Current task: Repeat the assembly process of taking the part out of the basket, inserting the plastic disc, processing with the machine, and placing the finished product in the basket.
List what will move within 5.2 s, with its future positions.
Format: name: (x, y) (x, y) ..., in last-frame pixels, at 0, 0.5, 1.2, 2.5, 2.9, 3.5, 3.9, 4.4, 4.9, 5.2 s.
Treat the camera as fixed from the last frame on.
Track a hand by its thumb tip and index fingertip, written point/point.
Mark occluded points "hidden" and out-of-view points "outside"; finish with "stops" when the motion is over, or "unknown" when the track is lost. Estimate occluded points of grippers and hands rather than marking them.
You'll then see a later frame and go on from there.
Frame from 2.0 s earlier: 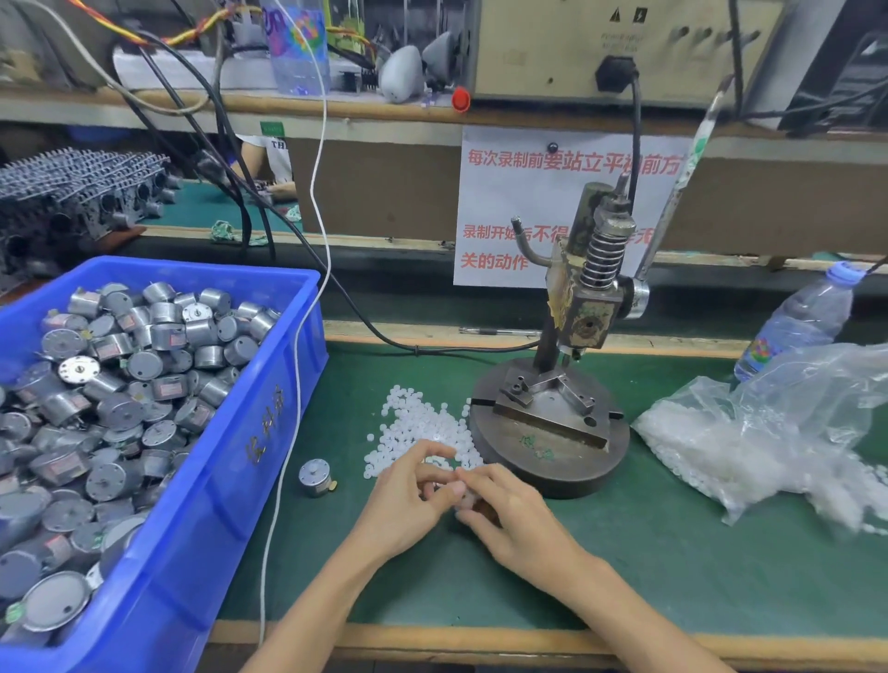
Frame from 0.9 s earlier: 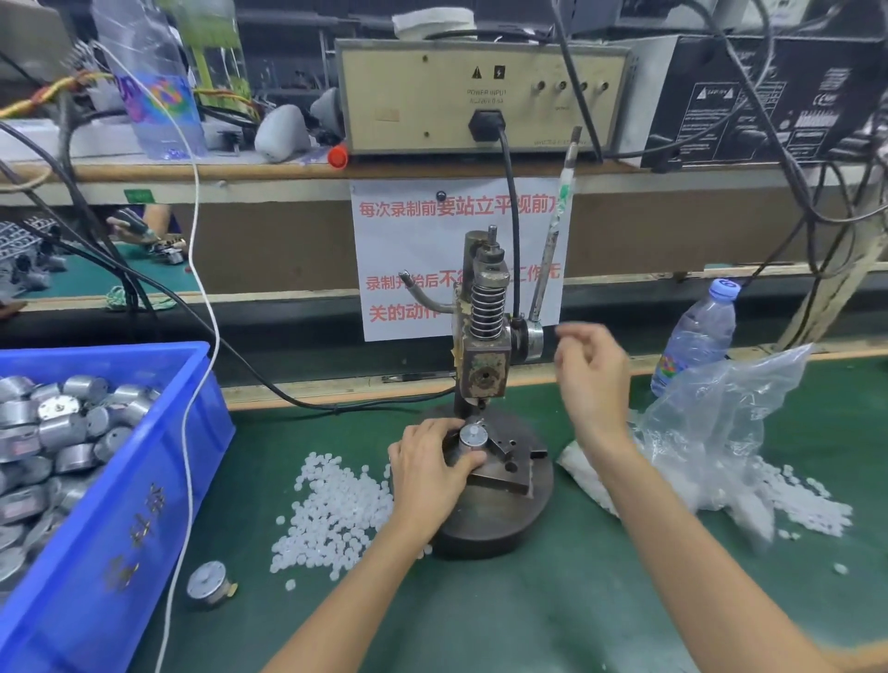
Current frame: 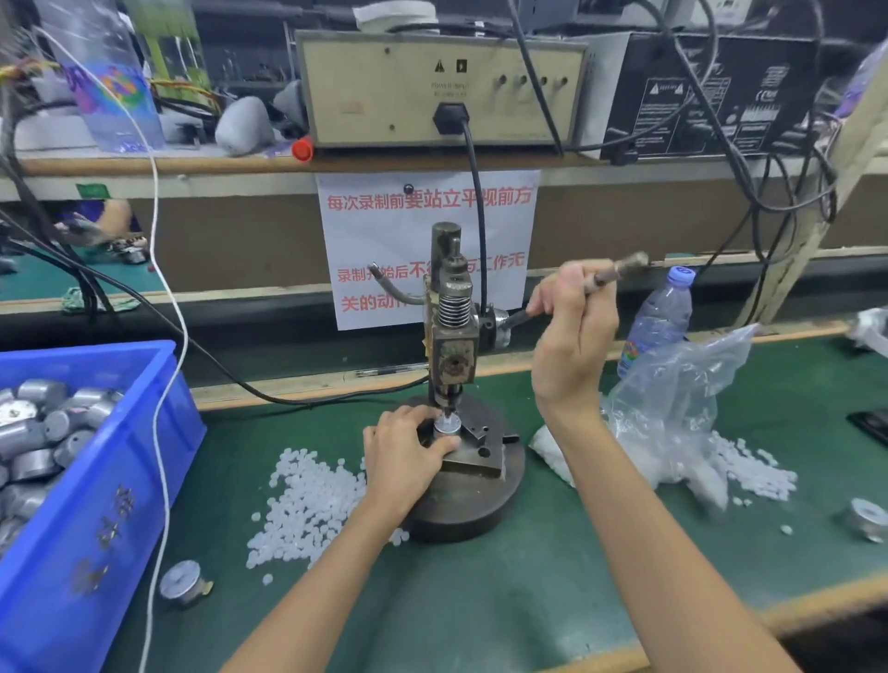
hand press lever: (572, 291) (516, 215) stops
small silver motor: (447, 426) (500, 473) outside hidden hidden hidden hidden hidden hidden hidden
small silver motor: hidden hidden hidden hidden hidden hidden outside (396, 491) (375, 523) (381, 550)
left hand: (457, 427)/(437, 406) (505, 490)/(494, 467) outside (392, 477)/(382, 478) outside outside outside (319, 565)/(310, 560) (361, 565)/(365, 574) (367, 571)/(369, 572)
right hand: (571, 261)/(558, 280) (491, 474)/(495, 467) outside (434, 456)/(439, 488) (34, 457)/(80, 478) outside outside (392, 502)/(378, 480) (373, 531)/(363, 507) (383, 564)/(369, 535)

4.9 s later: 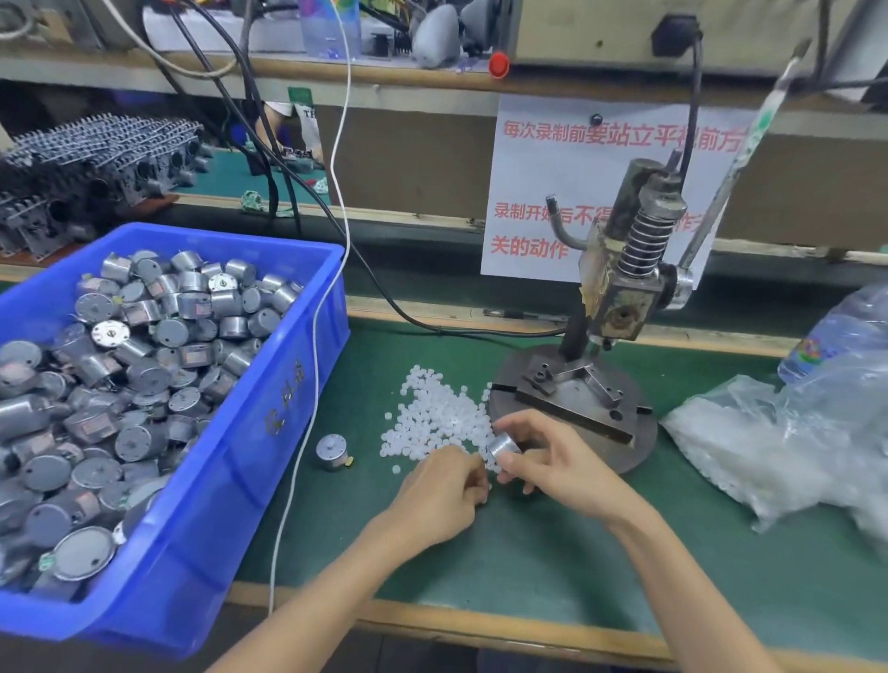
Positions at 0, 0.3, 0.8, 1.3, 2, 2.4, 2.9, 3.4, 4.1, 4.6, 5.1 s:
hand press lever: (741, 160) (741, 160) (741, 160) (741, 160) (741, 160) (741, 160) (741, 160) (828, 224) (776, 168) (723, 188) (723, 188)
small silver motor: (502, 450) (503, 475) (496, 482) (487, 485) (506, 436) (579, 390) (581, 380) (582, 378) (579, 378) (774, 576) outside
left hand: (478, 482)/(483, 491) (483, 489)/(485, 491) (481, 502)/(479, 483) (481, 461)/(495, 462) (505, 462)/(528, 412) (599, 401)/(578, 373) (596, 388)/(575, 361) (600, 384)/(577, 360) (593, 382)/(573, 361) (761, 596)/(784, 578) outside
right hand: (499, 456)/(493, 432) (502, 487)/(495, 459) (488, 491)/(482, 467) (482, 495)/(470, 475) (507, 430)/(505, 428) (604, 407)/(601, 407) (704, 295)/(687, 285) (832, 183)/(824, 203) (778, 177)/(801, 134) (739, 559)/(732, 558) outside

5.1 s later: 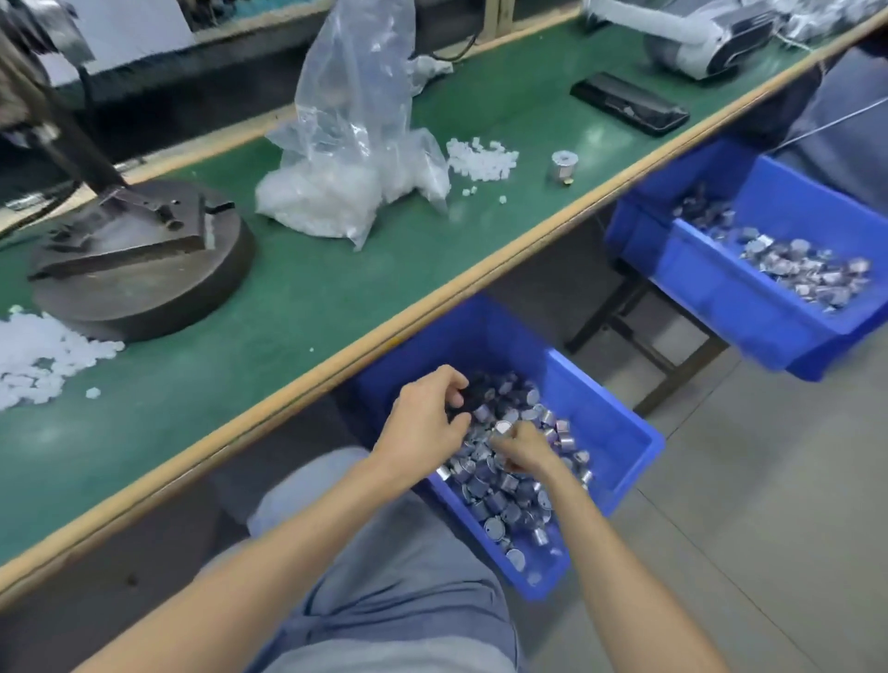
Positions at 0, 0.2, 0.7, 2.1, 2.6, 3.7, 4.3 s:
small silver motor: hidden hidden hidden hidden outside (33, 364) (32, 390)
left hand: (465, 414)/(464, 387) (452, 407)/(460, 391) (374, 334)/(367, 332) outside outside (30, 413)/(34, 403) (18, 420)/(16, 403)
right hand: (487, 441)/(506, 443) (498, 446)/(505, 450) (451, 247)/(465, 282) outside outside (29, 363)/(2, 353) (27, 394)/(5, 380)

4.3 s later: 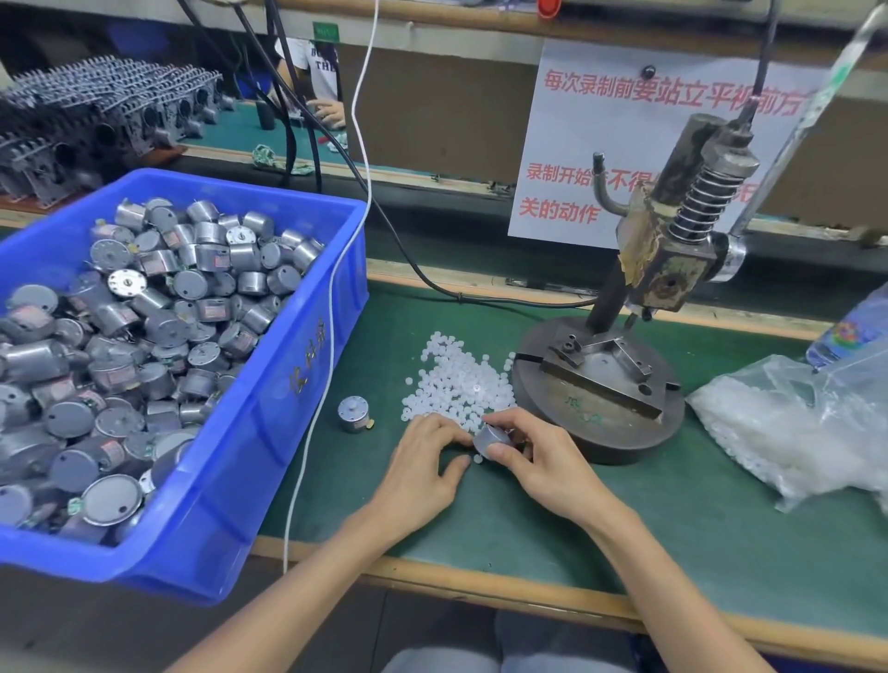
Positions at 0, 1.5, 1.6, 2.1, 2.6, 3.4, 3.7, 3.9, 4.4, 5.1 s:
hand press lever: (808, 122) (808, 122) (808, 122) (802, 127) outside (821, 118) stops
small silver motor: (491, 440) (603, 365) (609, 357) (611, 350) (609, 352) (636, 379) (775, 584) outside outside hidden
left hand: (468, 451)/(475, 439) (616, 371)/(600, 348) (621, 362)/(606, 339) (627, 358)/(610, 334) (623, 357)/(604, 335) (653, 393)/(639, 373) (802, 619)/(786, 586) outside outside (640, 447)/(635, 462)
right hand: (488, 442)/(481, 420) (633, 382)/(629, 365) (650, 386)/(642, 368) (828, 71)/(884, 56) outside (676, 368)/(668, 362) (769, 558)/(764, 561) outside outside (670, 450)/(676, 476)

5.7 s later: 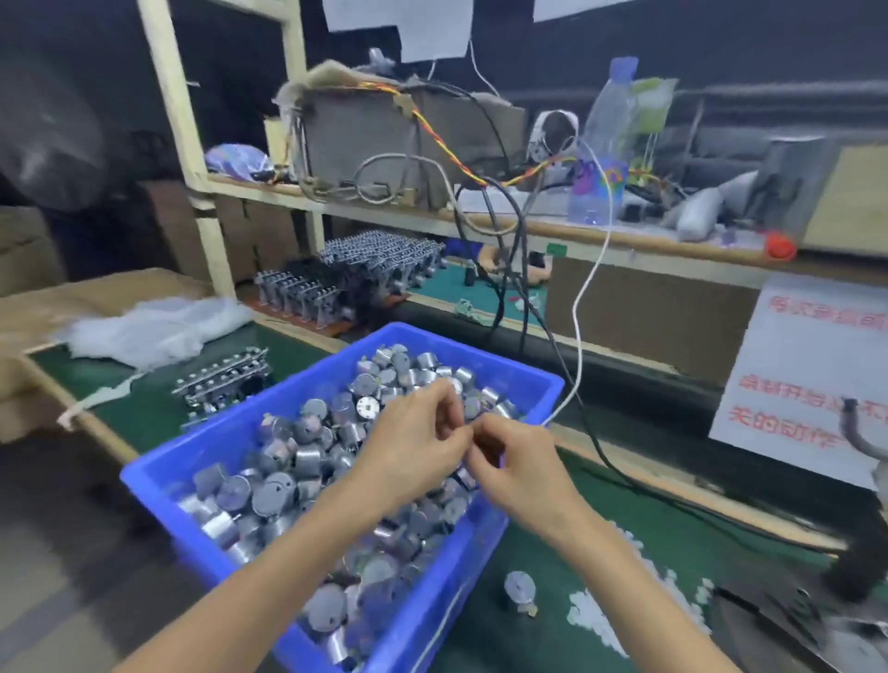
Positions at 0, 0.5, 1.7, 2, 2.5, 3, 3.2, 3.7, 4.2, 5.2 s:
small silver motor: hidden hidden outside outside outside outside outside outside outside (859, 629)
left hand: (465, 428)/(458, 430) (365, 398)/(374, 391) outside outside outside outside outside outside outside outside/(866, 602)
right hand: (469, 444)/(477, 458) (371, 448)/(353, 427) outside/(728, 668) outside outside outside outside outside outside outside

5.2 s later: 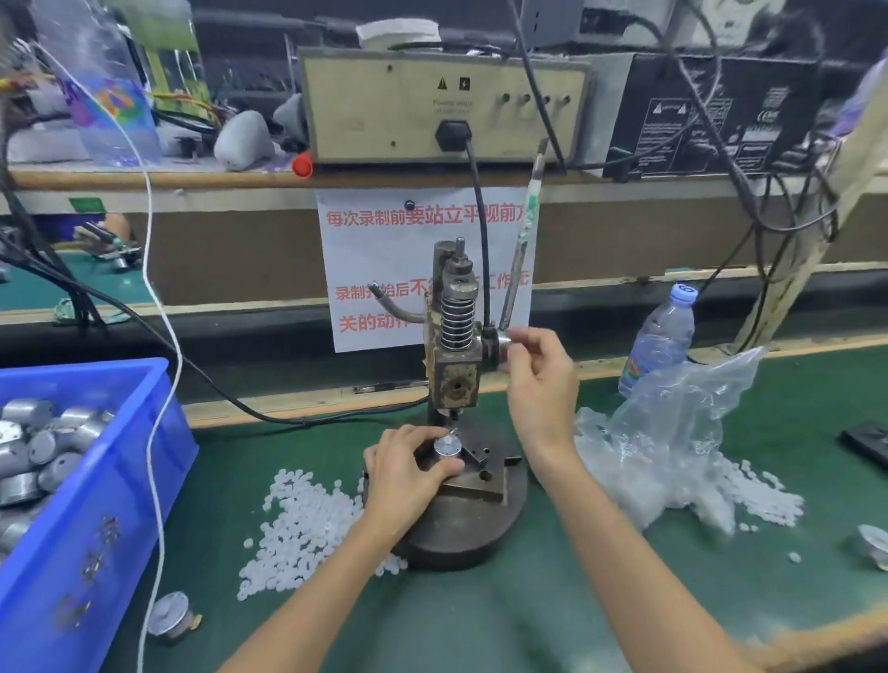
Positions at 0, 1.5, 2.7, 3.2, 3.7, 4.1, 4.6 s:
small silver motor: (447, 447) (456, 465) outside hidden hidden hidden hidden
left hand: (463, 452)/(448, 426) (476, 479)/(458, 453) outside outside (317, 534)/(274, 574) outside outside
right hand: (514, 345)/(504, 334) (516, 401)/(512, 397) outside (745, 627)/(728, 639) (349, 462)/(336, 488) outside outside

